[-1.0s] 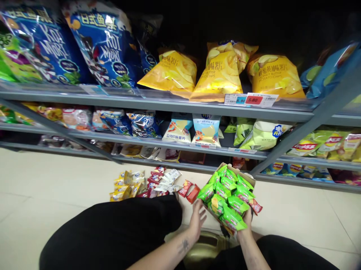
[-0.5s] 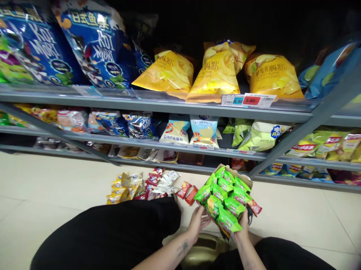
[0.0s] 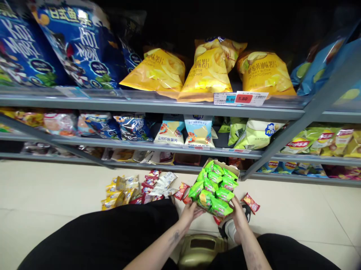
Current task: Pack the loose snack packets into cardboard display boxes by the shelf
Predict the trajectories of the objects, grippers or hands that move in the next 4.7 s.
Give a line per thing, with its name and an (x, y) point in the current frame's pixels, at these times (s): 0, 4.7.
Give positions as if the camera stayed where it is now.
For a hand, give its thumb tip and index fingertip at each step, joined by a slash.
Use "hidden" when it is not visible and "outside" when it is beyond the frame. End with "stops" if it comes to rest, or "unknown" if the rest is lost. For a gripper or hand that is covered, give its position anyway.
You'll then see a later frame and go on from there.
display box of green snack packets: (215, 189) (211, 162)
left hand: (198, 201)/(199, 201) (175, 199)/(177, 193)
right hand: (231, 195)/(229, 192) (226, 190)/(230, 190)

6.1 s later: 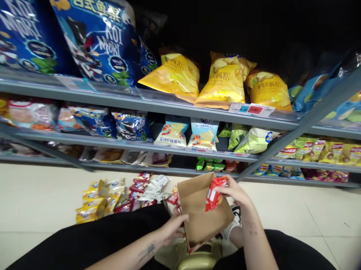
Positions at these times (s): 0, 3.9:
red snack packet: (215, 193) (201, 189)
right hand: (216, 188)/(220, 181) (222, 203)/(215, 186)

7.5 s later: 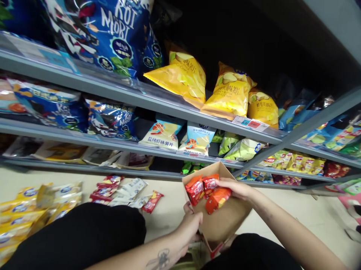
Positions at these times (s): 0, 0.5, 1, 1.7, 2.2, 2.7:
open cardboard display box with red sides: (217, 210) (221, 205) (221, 205) (221, 205) (221, 213) (224, 225)
red snack packet: (218, 200) (205, 198) (210, 189) (231, 183) (228, 188) (229, 199)
left hand: (203, 223)/(198, 204) (204, 212)/(198, 194) unknown
right hand: (215, 183)/(209, 185) (208, 212)/(220, 181) (211, 199)/(207, 185) (240, 175)/(237, 177) (226, 191)/(224, 181) (236, 193)/(229, 181)

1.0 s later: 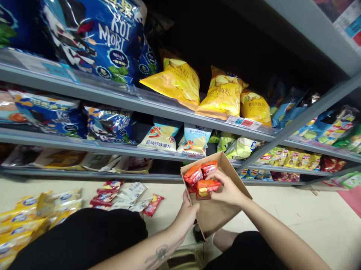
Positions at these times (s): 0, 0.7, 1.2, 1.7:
open cardboard display box with red sides: (219, 202) (220, 203) (219, 210) (223, 221)
red snack packet: (208, 187) (228, 180) (226, 186) (228, 196)
right hand: (209, 197)/(205, 183) (237, 172)/(234, 174) (225, 189)/(222, 180) (233, 191)/(227, 179)

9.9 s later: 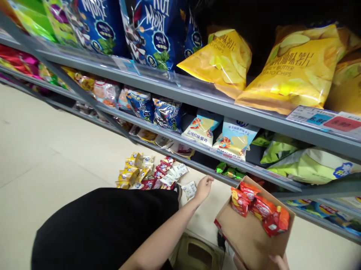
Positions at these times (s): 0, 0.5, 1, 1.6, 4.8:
red snack packet: (276, 221) (253, 214) (259, 249) (254, 252) outside
left hand: (210, 183)/(215, 183) (263, 239)/(267, 235) (259, 246)/(257, 244) (250, 251)/(259, 250) outside

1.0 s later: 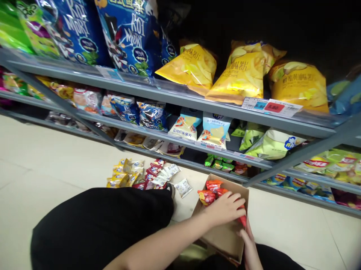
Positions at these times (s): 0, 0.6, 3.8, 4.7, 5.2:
open cardboard display box with red sides: (222, 219) (219, 220) hidden (230, 213) hidden
red snack packet: (213, 185) (213, 185) (213, 185) (213, 185) (221, 190)
red snack packet: (242, 218) (238, 220) (228, 247) (231, 246) (231, 246)
red snack packet: (206, 197) (206, 197) (206, 197) (209, 225) (203, 223)
left hand: (240, 213)/(239, 212) (234, 219)/(241, 216) (223, 267)/(234, 235) (209, 234)/(218, 216) (217, 194)/(221, 187)

